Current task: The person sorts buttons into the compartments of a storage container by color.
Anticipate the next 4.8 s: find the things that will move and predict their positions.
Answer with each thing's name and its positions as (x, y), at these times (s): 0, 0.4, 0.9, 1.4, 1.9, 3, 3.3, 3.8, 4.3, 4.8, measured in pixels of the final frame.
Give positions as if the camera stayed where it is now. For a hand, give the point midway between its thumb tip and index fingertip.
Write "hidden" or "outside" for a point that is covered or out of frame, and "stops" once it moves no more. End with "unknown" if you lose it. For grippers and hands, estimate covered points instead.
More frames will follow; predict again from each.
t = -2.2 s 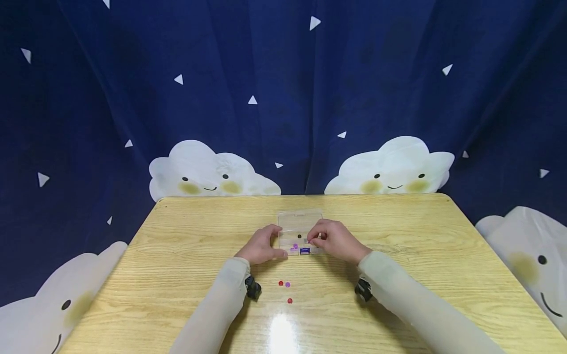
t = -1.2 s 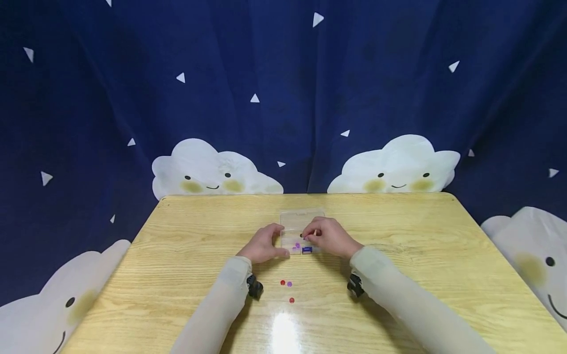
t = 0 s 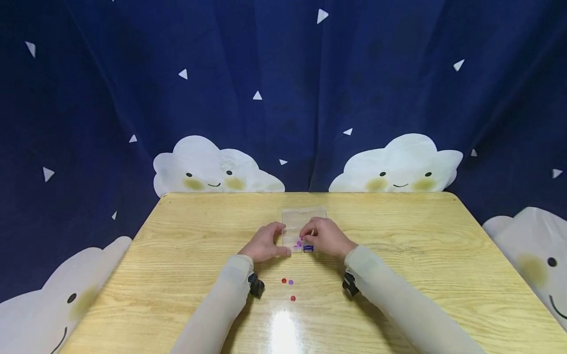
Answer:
right hand: (304, 238) (303, 238) (302, 240) (306, 241) (303, 249) (288, 281) stops

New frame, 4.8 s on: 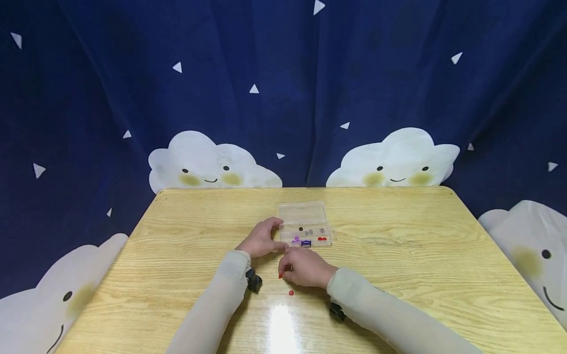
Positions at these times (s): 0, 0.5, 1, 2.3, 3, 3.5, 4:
red button: (281, 276) (281, 276) (289, 269) (306, 250) (316, 243) (319, 235) (322, 233)
right hand: (284, 277) (285, 276) (293, 269) (310, 251) (320, 242) (323, 235) (327, 233)

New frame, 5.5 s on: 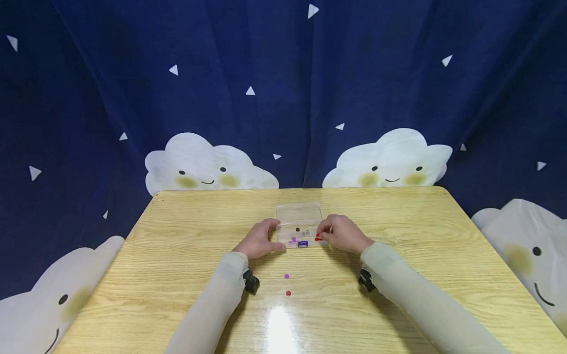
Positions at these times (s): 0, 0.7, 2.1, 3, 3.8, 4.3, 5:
right hand: (322, 236) (322, 236) (299, 276) (290, 292) stops

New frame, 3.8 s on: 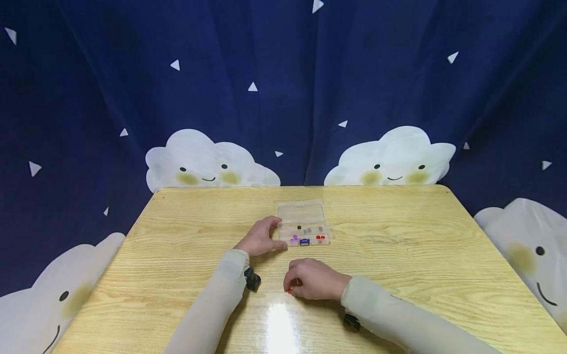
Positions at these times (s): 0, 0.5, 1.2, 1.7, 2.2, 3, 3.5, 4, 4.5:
red button: (290, 291) (290, 292) (289, 292) (290, 291) (295, 284) (308, 264) (315, 248) (322, 233) (324, 231)
right hand: (291, 291) (292, 291) (292, 292) (294, 290) (298, 281) (311, 264) (319, 249) (326, 232) (328, 230)

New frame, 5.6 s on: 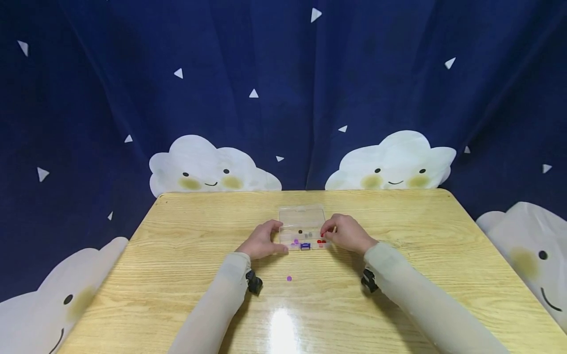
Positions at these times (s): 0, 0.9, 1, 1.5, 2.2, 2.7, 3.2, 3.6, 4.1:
right hand: (326, 235) (323, 236) (322, 237) (311, 246) (297, 264) (293, 275) (291, 278) stops

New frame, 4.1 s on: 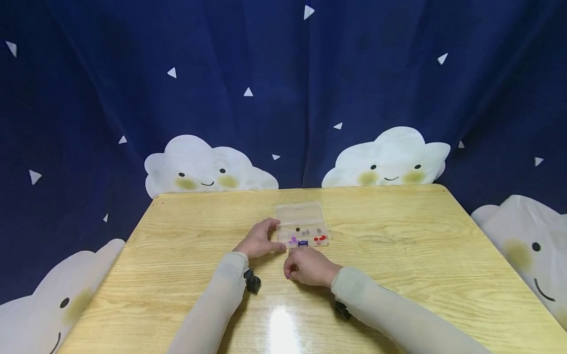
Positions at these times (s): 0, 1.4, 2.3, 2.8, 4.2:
purple button: (288, 277) (293, 275) (302, 254) (314, 235) (319, 232)
right hand: (290, 278) (295, 275) (306, 254) (317, 236) (323, 231)

